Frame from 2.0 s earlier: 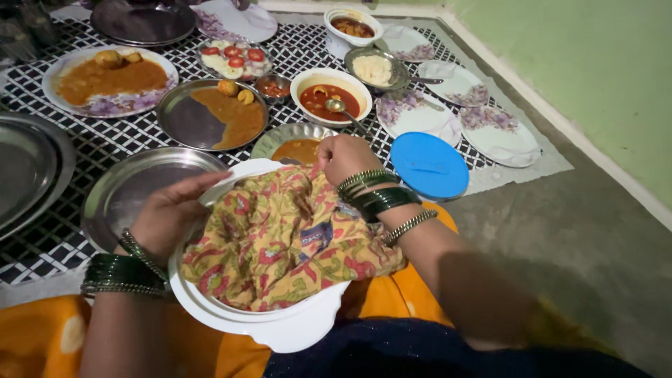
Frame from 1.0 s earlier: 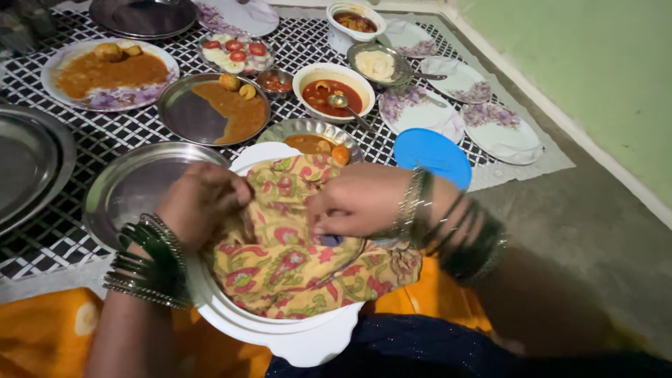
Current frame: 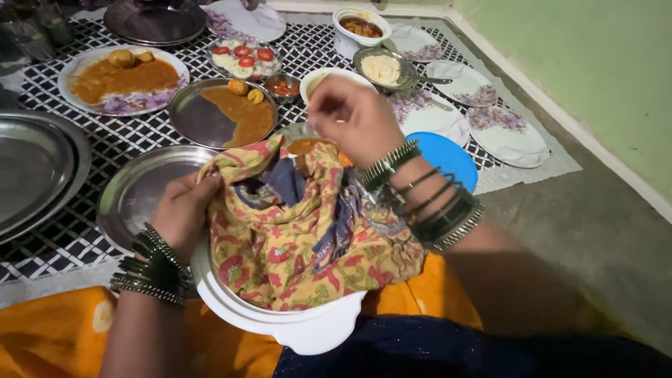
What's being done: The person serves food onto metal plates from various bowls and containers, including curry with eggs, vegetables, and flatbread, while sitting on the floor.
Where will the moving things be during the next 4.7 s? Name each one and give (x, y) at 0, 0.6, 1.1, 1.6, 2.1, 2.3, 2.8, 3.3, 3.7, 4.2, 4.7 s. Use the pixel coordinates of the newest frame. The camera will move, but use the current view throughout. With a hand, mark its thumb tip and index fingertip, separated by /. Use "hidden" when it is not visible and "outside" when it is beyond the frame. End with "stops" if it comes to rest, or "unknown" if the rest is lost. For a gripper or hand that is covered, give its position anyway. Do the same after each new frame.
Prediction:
white casserole container: (284, 254) (276, 247) (274, 257) (268, 254) (262, 251) (268, 252) (267, 246) (268, 247) (277, 244) (283, 247) (284, 264)
yellow floral cloth: (299, 229) (292, 213) (267, 230) (256, 240) (256, 242) (245, 227) (268, 256) (261, 254) (261, 255) (263, 265) (278, 286)
stack of flatbreads: hidden hidden hidden hidden hidden hidden hidden (280, 227) (280, 227) (280, 227) (278, 261)
left hand: (217, 177)/(230, 185) (206, 169)/(233, 158) (157, 184)/(159, 175) (165, 181)/(173, 159) (132, 185)/(130, 168) (101, 167)/(146, 154) (128, 157)/(165, 150) (127, 163)/(143, 145) (133, 171)/(168, 154) (167, 189)/(173, 175) (166, 195)/(180, 186)
right hand: (307, 128)/(307, 120) (271, 100)/(271, 102) (161, 81)/(170, 73) (238, 220)/(255, 222) (264, 154)/(258, 143) (218, 278)/(217, 255) (312, 225)/(292, 213) (315, 159)/(309, 138) (236, 97)/(233, 91) (270, 146)/(264, 140) (264, 246)/(225, 215)

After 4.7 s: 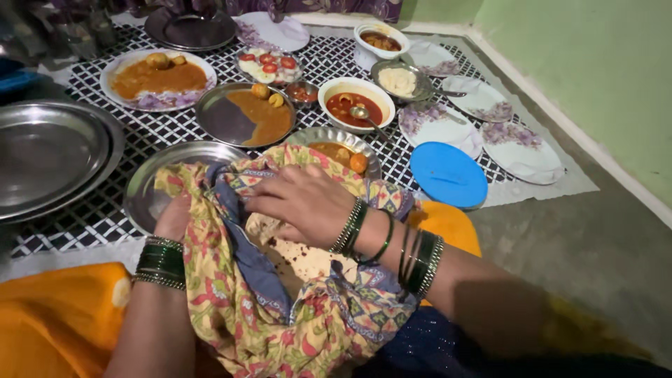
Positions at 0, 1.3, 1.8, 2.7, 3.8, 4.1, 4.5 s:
white casserole container: (296, 262) (302, 272) (311, 270) (312, 261) (307, 275) stops
yellow floral cloth: (289, 283) (303, 296) (317, 296) (283, 273) (308, 297) stops
stack of flatbreads: (296, 252) (279, 253) (221, 136) (201, 193) (196, 183) stops
left hand: (190, 188)/(203, 181) (258, 207)/(260, 164) (249, 199)/(251, 160) (272, 210)/(272, 221) (250, 191)/(264, 205) stops
right hand: (282, 240)/(248, 207) (309, 235)/(279, 233) (275, 99)/(251, 69) (239, 188)/(234, 179) (287, 240)/(266, 224) (285, 241)/(263, 221) (286, 248)/(263, 228)

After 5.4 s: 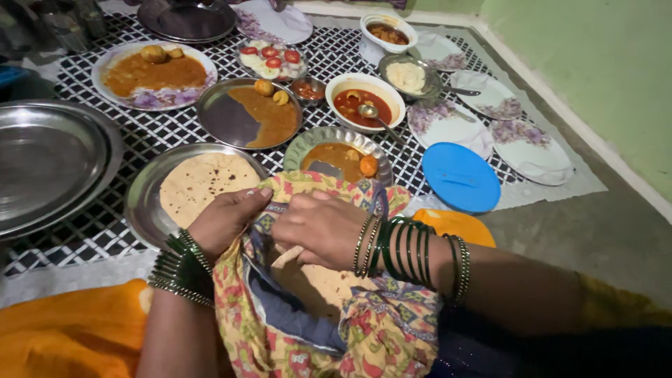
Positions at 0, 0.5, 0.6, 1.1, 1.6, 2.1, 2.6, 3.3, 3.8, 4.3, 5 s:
white casserole container: (323, 281) (330, 280) (333, 276) (331, 267) (323, 268) (321, 276) (316, 271) (312, 275) (306, 274) (298, 270) (350, 180)
yellow floral cloth: (326, 307) (345, 300) (347, 296) (316, 273) (305, 271) (327, 282) (351, 287) (328, 284) (324, 278) (311, 288) (349, 217)
flatbread with dark charred spot: (315, 278) (253, 193) (225, 162) (187, 153) (193, 194) stops
left hand: (263, 193)/(277, 206) (258, 198)/(275, 206) (263, 197)/(277, 207) (279, 202)/(288, 223) (278, 208)/(284, 223) (266, 201)/(266, 210) (329, 255)/(332, 240) (263, 221)/(266, 217) (254, 222)/(273, 208) (258, 222)/(277, 204) (301, 121)/(304, 113)
right hand: (303, 262)/(282, 243) (257, 143)/(246, 130) (247, 106)/(226, 87) (204, 107)/(197, 101) (239, 170)/(239, 166) (316, 196)/(330, 194) (327, 194)/(319, 191) (357, 223)/(365, 191) (286, 357)/(252, 278) (328, 285)/(330, 284) (438, 160)/(412, 170)

